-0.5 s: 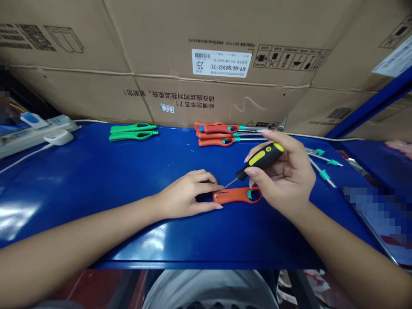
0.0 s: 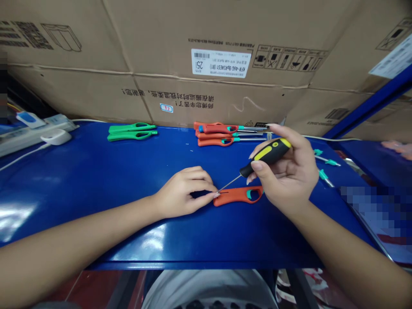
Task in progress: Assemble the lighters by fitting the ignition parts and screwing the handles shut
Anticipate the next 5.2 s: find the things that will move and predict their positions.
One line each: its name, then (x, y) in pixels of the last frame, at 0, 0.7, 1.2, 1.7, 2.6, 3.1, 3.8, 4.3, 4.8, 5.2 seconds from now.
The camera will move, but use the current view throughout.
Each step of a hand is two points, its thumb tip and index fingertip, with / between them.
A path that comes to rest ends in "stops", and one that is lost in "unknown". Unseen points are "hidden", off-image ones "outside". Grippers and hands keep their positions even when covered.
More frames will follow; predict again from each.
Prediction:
black and yellow screwdriver: (264, 158) (255, 162) (251, 167) (248, 170) (241, 177) (238, 173) (239, 171) (230, 175) (236, 173) (235, 177)
orange long-nozzle lighter: (241, 195) (239, 196) (237, 196) (236, 196) (236, 196) (235, 196) (238, 197) (229, 199) (237, 197) (235, 197)
left hand: (217, 195)/(220, 196) (220, 207)/(227, 192) (220, 209)/(227, 192) (220, 209)/(227, 193) (220, 209)/(227, 196) (220, 210)/(229, 197) (218, 210)/(232, 196) (219, 210)/(228, 201) stops
right hand: (250, 164)/(272, 125) (241, 172)/(268, 122) (236, 179)/(258, 130) (234, 182)/(253, 137) (234, 185)/(233, 149) (244, 179)/(233, 150) (243, 177)/(235, 139) (236, 184)/(229, 151) (232, 181)/(234, 150) (233, 184)/(228, 159)

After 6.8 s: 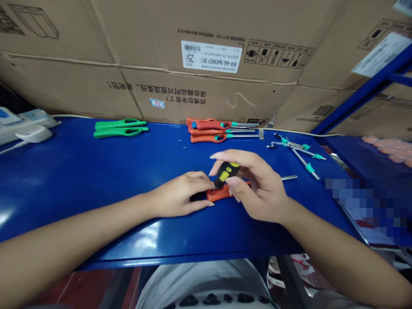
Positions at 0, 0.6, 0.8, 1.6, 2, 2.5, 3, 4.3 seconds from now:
black and yellow screwdriver: (225, 173) (233, 178) (228, 176) (221, 186) (222, 175) (220, 179) (226, 172) (226, 171)
orange long-nozzle lighter: (225, 192) (224, 195) (230, 191) (236, 191) (228, 190) (225, 193) (231, 190) (230, 190)
right hand: (227, 179)/(215, 155) (224, 184)/(223, 169) (235, 182)/(218, 159) (215, 195)/(209, 175) (227, 182)/(210, 163) (225, 186)/(209, 168) (233, 177)/(217, 157) (225, 180)/(218, 158)

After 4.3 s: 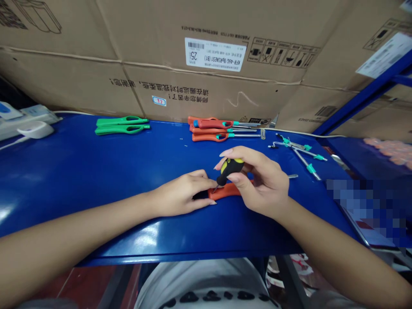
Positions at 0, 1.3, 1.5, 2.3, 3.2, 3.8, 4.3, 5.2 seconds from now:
black and yellow screwdriver: (229, 170) (299, 156) (297, 168) (293, 162) (293, 159) (298, 164) (304, 170) (304, 170)
orange long-nozzle lighter: (232, 190) (217, 186) (220, 176) (228, 143) (227, 143) (228, 143) (223, 144) (223, 144)
red-orange lighter with blue tank: (214, 124) (214, 124) (214, 124) (214, 124) (221, 126) (229, 127) stops
green handle shell half: (122, 129) (122, 129) (122, 129) (122, 129) (122, 129) (122, 129) (131, 125) (193, 190)
green handle shell half: (122, 131) (122, 131) (122, 131) (122, 131) (122, 131) (122, 131) (131, 128) (193, 192)
left hand: (216, 204)/(221, 195) (194, 194)/(201, 187) (199, 183)/(204, 177) (211, 146)/(210, 143) (212, 147)/(212, 143) (210, 148)/(214, 136) (133, 130)/(131, 119) (177, 193)/(188, 191)
right hand: (228, 178)/(222, 157) (293, 161)/(293, 157) (293, 171)/(287, 166) (294, 169)/(284, 162) (288, 164)/(285, 159) (267, 160)/(265, 157) (252, 165)/(248, 167) (243, 175)/(240, 175)

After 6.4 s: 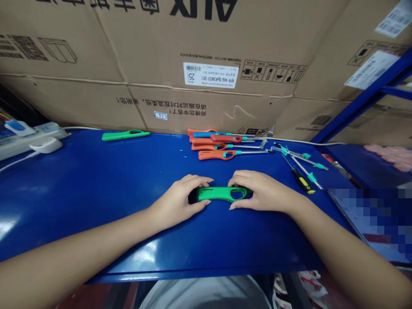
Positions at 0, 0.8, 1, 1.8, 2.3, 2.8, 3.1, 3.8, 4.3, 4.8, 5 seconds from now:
green handle shell half: (221, 193) (225, 183) (232, 201) (221, 209) (219, 207) (222, 205) (222, 205) (220, 199) (215, 194) stops
green handle shell half: (221, 197) (217, 193) (217, 189) (216, 187) (211, 176) stops
metal ignition tube with wires: (308, 161) (308, 161) (308, 161) (308, 161) (308, 161) (308, 161) (293, 154) (285, 138) (238, 173) (240, 175) (240, 176)
left hand: (209, 201)/(214, 183) (209, 198)/(212, 174) (207, 197)/(212, 175) (207, 195)/(211, 174) (210, 204)/(221, 192) (207, 197)/(215, 193) (208, 197)/(215, 196) (209, 205)/(217, 194) (207, 192)/(208, 187) (207, 189)/(211, 187) (208, 190)/(213, 190)
right hand: (231, 211)/(231, 192) (240, 176)/(236, 180) (240, 188)/(241, 195) (234, 200)/(229, 194) (233, 196)/(231, 195) (260, 158)/(259, 157) (296, 159)/(297, 154) (284, 144)/(280, 142) (238, 177)/(237, 176) (243, 180)/(238, 180) (243, 180)/(239, 181)

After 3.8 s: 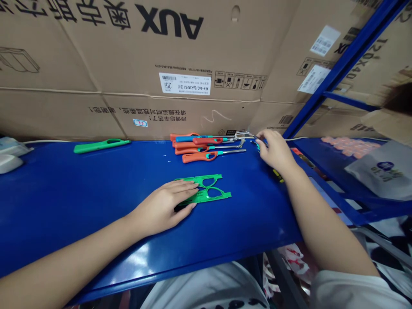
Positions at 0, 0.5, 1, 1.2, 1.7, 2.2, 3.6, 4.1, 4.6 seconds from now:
metal ignition tube with wires: (256, 137) (217, 171) (218, 173) (218, 173) (221, 182) (219, 181) (224, 189) stops
left hand: (195, 204)/(202, 194) (192, 193)/(193, 188) (192, 190)/(196, 187) (192, 191)/(198, 190) (194, 196)/(200, 191) (190, 189)/(193, 186) (191, 195)/(198, 191) stops
right hand: (257, 142)/(254, 141) (219, 175)/(219, 174) (223, 177)/(219, 178) (223, 177)/(220, 178) (220, 184)/(227, 187) (224, 187)/(223, 184) (226, 187)/(232, 190) stops

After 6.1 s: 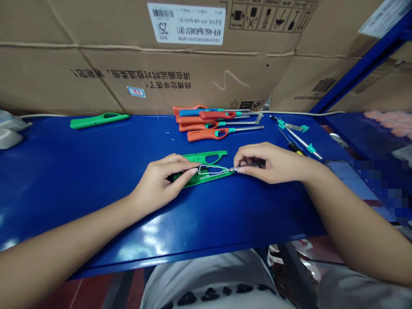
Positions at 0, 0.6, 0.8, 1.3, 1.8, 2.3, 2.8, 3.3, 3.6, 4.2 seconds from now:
metal ignition tube with wires: (236, 169) (234, 162) (234, 162) (233, 170) (221, 180) (222, 185) (218, 193) (220, 195) (219, 193) (219, 190)
left hand: (196, 171)/(202, 166) (196, 170)/(203, 167) (196, 174)/(204, 167) (203, 185)/(206, 182) (206, 192)/(210, 188) (207, 196)/(209, 194) (207, 196)/(211, 191) (206, 195)/(213, 188) (206, 197)/(214, 184) (203, 187)/(205, 189)
right hand: (240, 172)/(239, 171) (239, 166)/(238, 165) (239, 166)/(237, 164) (239, 175)/(239, 172) (217, 184)/(213, 183) (215, 190)/(218, 193) (216, 199)/(220, 205) (215, 204)/(218, 205) (216, 199)/(220, 202) (217, 197)/(221, 198)

